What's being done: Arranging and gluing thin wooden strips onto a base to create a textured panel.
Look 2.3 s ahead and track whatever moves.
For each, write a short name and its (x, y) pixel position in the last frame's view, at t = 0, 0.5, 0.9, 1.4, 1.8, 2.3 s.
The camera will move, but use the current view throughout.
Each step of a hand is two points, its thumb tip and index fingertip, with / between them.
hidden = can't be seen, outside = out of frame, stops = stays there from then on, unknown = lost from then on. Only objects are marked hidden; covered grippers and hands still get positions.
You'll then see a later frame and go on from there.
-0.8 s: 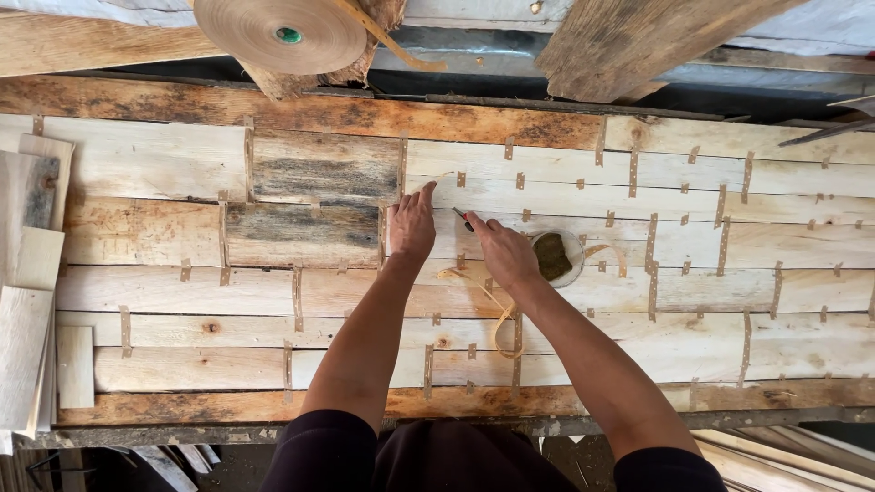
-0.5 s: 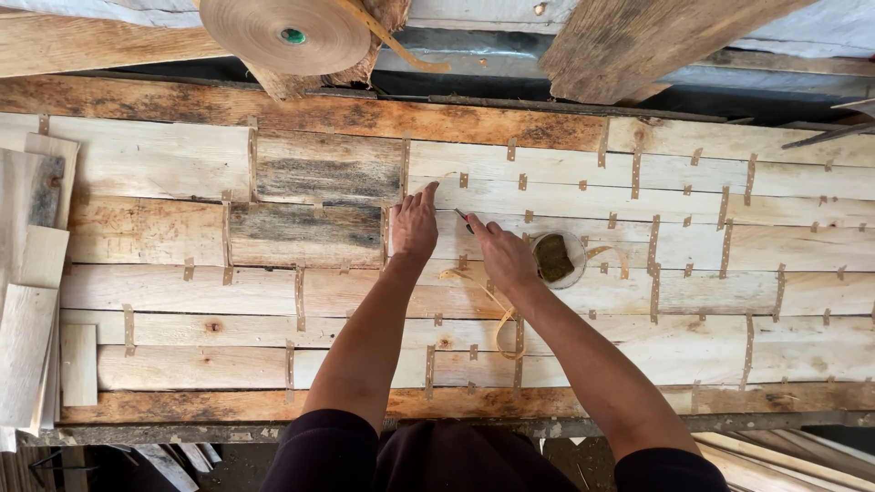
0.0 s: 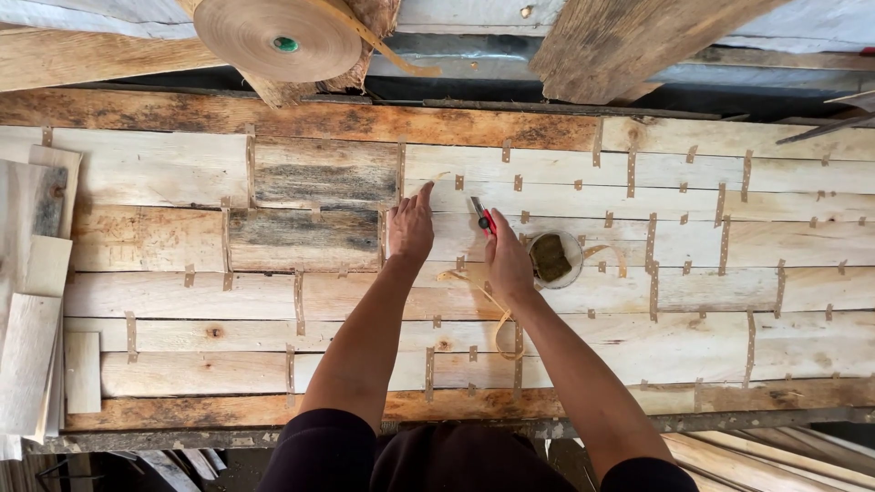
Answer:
red utility knife: (484, 220) (465, 196) (467, 193) (465, 194) (477, 196) (505, 198)
strip of brown paper tape: (439, 178) (435, 183) (444, 183) (422, 187) (427, 195) (463, 209)
left hand: (425, 212)/(427, 182) (423, 211)/(424, 188) (425, 216)/(435, 188) (420, 214)/(411, 201) (425, 223)/(414, 206) (444, 242)/(453, 212)
right hand: (489, 238)/(492, 212) (452, 211)/(470, 210) (452, 211)/(470, 210) (453, 210)/(470, 211) (462, 212)/(473, 212) (483, 210)/(489, 210)

